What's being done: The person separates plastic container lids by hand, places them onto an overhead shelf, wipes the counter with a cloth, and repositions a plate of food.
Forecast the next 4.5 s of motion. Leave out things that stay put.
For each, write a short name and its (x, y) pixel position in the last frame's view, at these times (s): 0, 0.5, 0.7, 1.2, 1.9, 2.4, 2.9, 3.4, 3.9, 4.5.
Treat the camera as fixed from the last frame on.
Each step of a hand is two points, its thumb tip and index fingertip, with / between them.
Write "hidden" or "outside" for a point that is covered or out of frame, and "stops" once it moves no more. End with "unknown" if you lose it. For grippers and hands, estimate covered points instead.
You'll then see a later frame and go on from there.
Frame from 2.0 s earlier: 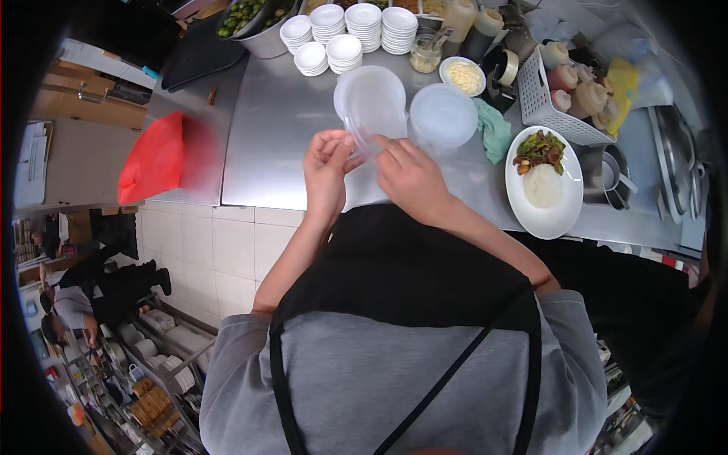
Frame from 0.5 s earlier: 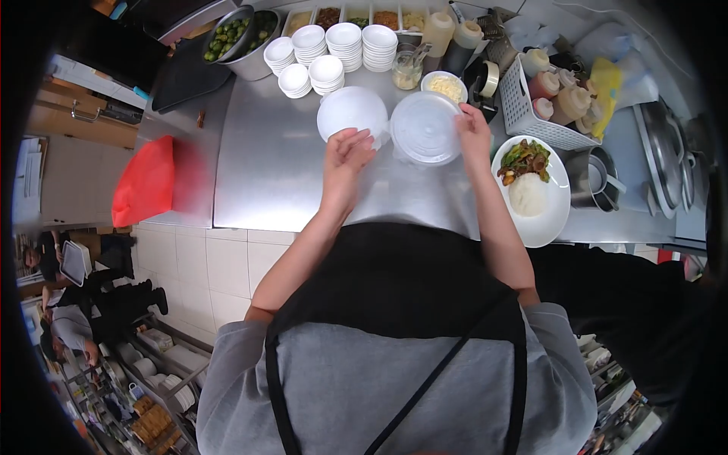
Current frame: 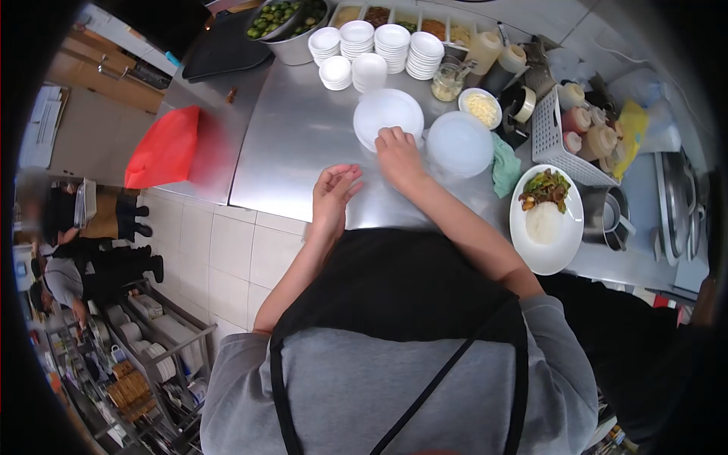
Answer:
stack of clear plastic lids: (460, 146) (460, 146) (460, 146) (460, 146) (460, 146) (460, 146) (460, 146) (462, 147) (464, 149) (486, 151)
clear plastic lid: (388, 118) (350, 153) (377, 153) (390, 147) (403, 135) (376, 136) (404, 139) (454, 148) hidden hidden
left hand: (349, 174)/(349, 167) (320, 150)/(329, 129) (361, 180)/(358, 140) (379, 195)/(381, 170) (381, 165)/(384, 166) (326, 143)/(329, 143) (367, 145)/(367, 144) (430, 130)/(428, 113) (451, 142)/(443, 112) (471, 148)/(452, 106)
right hand: (380, 152)/(380, 148) (383, 197)/(380, 190) (373, 192)/(375, 176) (387, 187)/(386, 178) (395, 171)/(398, 168) (415, 170)/(416, 163) (406, 200)/(406, 193) (484, 154)/(489, 137) (481, 151)/(491, 147) (519, 151)/(523, 121)

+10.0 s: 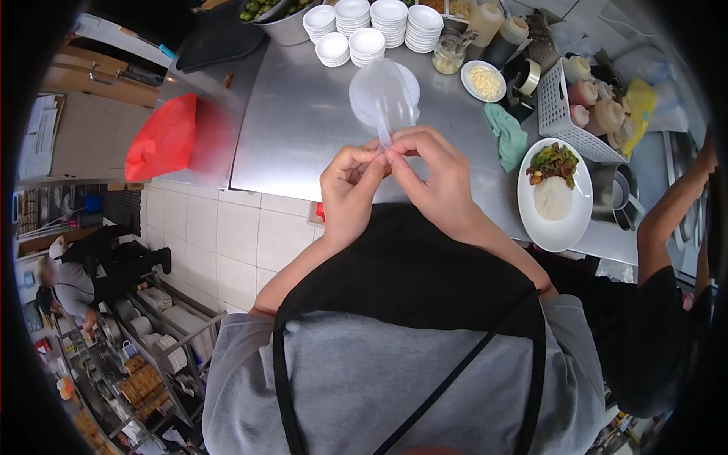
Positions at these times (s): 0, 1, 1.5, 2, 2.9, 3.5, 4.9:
clear plastic lid: (390, 102) (460, 89) (429, 137) (447, 150) hidden hidden hidden
clear plastic lid: hidden (365, 111) (425, 134) (447, 148) hidden hidden hidden
bunch of nested clear lids: hidden hidden hidden hidden (387, 101) (386, 114) (344, 104)
left hand: (379, 158)/(380, 156) (335, 135)/(342, 137) (388, 146)/(391, 145) (389, 152)/(394, 149) (375, 138)/(375, 120) (365, 152)/(368, 133) (312, 112)/(316, 115)
right hand: (392, 156)/(398, 149) (470, 107)/(472, 102) (413, 172)/(415, 165) (418, 144)/(417, 136) (386, 144)/(389, 121) (391, 155)/(385, 136) (479, 150)/(478, 142)

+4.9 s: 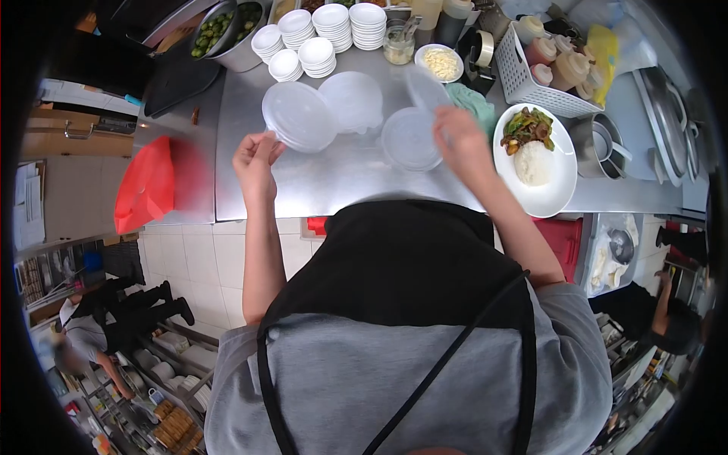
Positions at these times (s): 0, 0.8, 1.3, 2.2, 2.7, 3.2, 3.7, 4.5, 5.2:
bunch of nested clear lids: (299, 117) (367, 123) (370, 123) (378, 119) (374, 118) (375, 120) (374, 120) (319, 121) (371, 121)
left hand: (270, 133)/(274, 134) (338, 144)/(349, 148) (353, 152)/(352, 148) (360, 149)/(365, 149) (351, 148)/(362, 148) (350, 152)/(362, 149) (350, 152)/(362, 148) (291, 140)/(297, 140) (345, 147)/(353, 148)
right hand: (441, 131)/(439, 124) (367, 157)/(368, 144) (386, 152)/(386, 144) (376, 153)/(376, 140) (371, 162)/(375, 146) (378, 156)/(374, 149) (376, 156)/(374, 147) (449, 118)/(449, 115) (368, 155)/(366, 142)

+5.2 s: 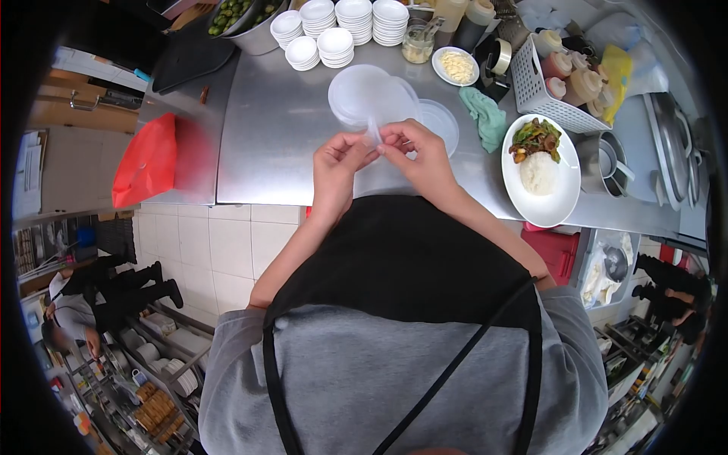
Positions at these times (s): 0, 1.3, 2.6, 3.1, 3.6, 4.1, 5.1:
stack of clear plastic lids: (430, 129) (430, 129) (430, 129) (430, 129) (430, 129) (430, 129) (437, 164)
bunch of nested clear lids: (390, 114) (356, 108) (389, 115) (386, 114) (312, 100) (422, 116) hidden
left hand: (362, 137)/(369, 139) (323, 127)/(327, 127) (378, 158)/(381, 146) (374, 146)/(379, 144) (282, 124)/(285, 122) (378, 108)/(378, 112) (406, 166)/(408, 148)
right hand: (383, 148)/(383, 134) (410, 158)/(410, 151) (389, 153)/(387, 143) (385, 148)/(392, 140) (466, 115)/(469, 112) (469, 110)/(469, 108) (435, 154)/(442, 137)

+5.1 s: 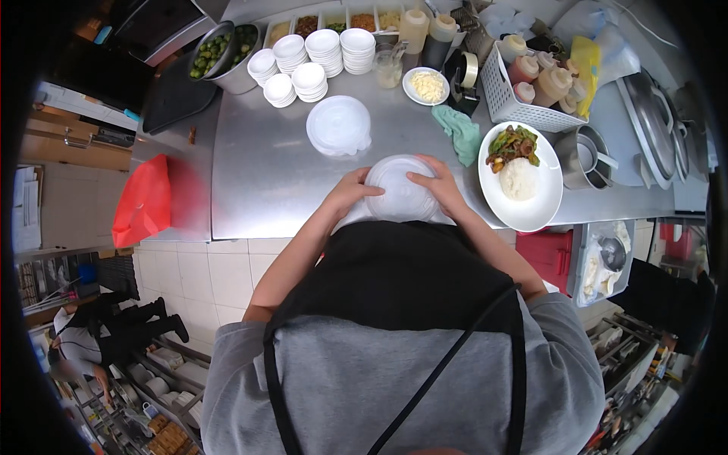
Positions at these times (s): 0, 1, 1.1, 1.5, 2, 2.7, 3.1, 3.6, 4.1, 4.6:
stack of clear plastic lids: (402, 190) (407, 177) (411, 177) (404, 185) (400, 192) (416, 119) hidden hidden hidden hidden
left hand: (383, 191)/(385, 173) (390, 186)/(382, 148) (393, 193)/(383, 150) (384, 194)/(380, 159) (376, 202)/(369, 181) (341, 121)/(355, 113) (288, 131)/(311, 118) (270, 150)/(284, 143) (271, 149)/(285, 144) (266, 143)/(280, 138)
right hand: (411, 176)/(417, 158) (420, 169)/(430, 140) (425, 163)/(430, 141) (424, 169)/(430, 146) (420, 180)/(427, 156) (441, 168)/(422, 134) unknown

